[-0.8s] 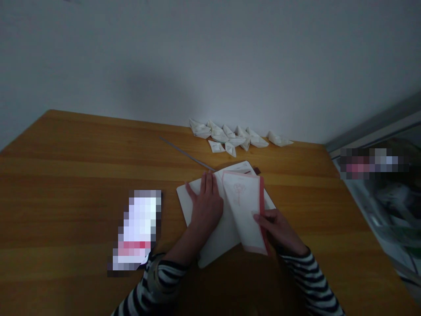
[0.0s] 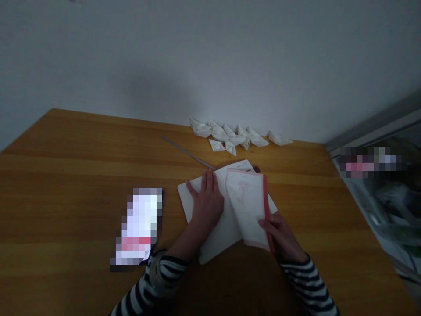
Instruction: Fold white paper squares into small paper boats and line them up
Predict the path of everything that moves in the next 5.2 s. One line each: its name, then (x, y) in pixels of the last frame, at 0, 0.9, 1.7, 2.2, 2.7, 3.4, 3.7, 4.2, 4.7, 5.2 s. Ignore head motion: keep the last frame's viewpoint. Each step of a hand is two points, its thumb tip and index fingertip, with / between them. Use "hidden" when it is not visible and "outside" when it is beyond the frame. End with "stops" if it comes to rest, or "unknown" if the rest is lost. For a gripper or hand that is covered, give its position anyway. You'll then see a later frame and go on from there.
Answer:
white sheet with pink border: (249, 207) (252, 207) (253, 207) (257, 208) (257, 207) (260, 207) (260, 206) (263, 207) (266, 206) (272, 208)
right hand: (260, 221)/(258, 226) (262, 225)/(260, 233) (262, 227)/(268, 241) (265, 227)/(277, 243) (265, 237)/(282, 249) (269, 235)/(279, 246) (269, 240)/(273, 255) (272, 237)/(273, 252) (273, 237)/(274, 251) (278, 237)/(277, 249)

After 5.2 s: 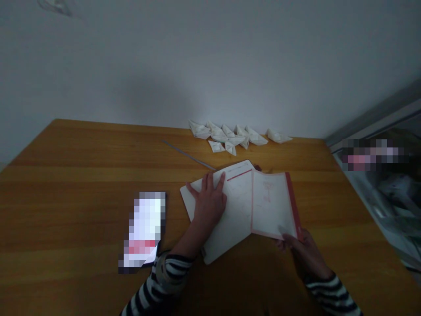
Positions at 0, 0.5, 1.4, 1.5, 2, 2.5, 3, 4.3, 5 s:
white sheet with pink border: (274, 205) (290, 205) (306, 202) (303, 202) (288, 207) (291, 205) stops
white page with red printed line: (241, 202) (241, 202) (241, 202) (241, 202) (241, 202) (260, 219) (257, 218) (234, 235) (225, 237)
left hand: (220, 193)/(223, 175) (220, 192)/(225, 175) (224, 235)/(228, 212) (227, 237)/(227, 211) (229, 236)/(228, 211) (229, 228)/(231, 215) (233, 241)/(237, 219) (210, 194)/(212, 180) (211, 193)/(211, 181)
right hand: (281, 234)/(281, 245) (303, 232)/(305, 242) (281, 203)/(281, 190) (286, 201)/(291, 187) (277, 213)/(278, 196) (286, 223)/(277, 211) (267, 190)/(250, 192) (238, 208)/(240, 218) (237, 223)/(240, 242)

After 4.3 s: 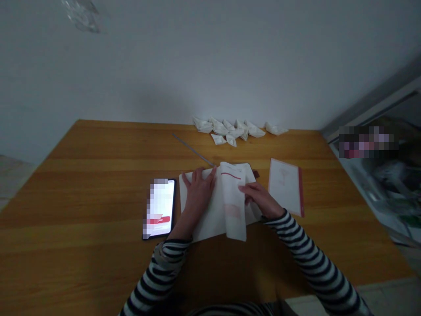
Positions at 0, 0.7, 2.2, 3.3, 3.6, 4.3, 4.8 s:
white page with red printed line: (233, 198) (229, 206) (213, 207) (206, 209) stops
left hand: (214, 179)/(215, 168) (215, 178)/(215, 169) (197, 192)/(183, 180) (196, 203)/(180, 192) (204, 207)/(196, 197) (196, 212)/(196, 204) (207, 225)/(206, 213)
right hand: (238, 188)/(240, 198) (238, 202)/(241, 218) (222, 175)/(218, 162) stops

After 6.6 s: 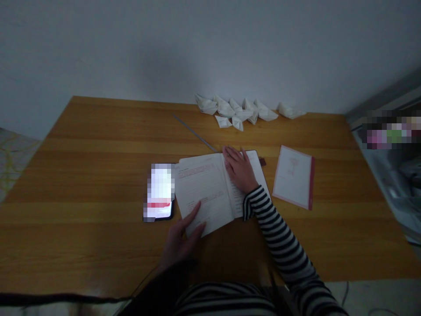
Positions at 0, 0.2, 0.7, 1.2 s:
left hand: (203, 223)/(198, 203) (203, 226)/(200, 206) (199, 227)/(201, 211) (199, 228)/(200, 215)

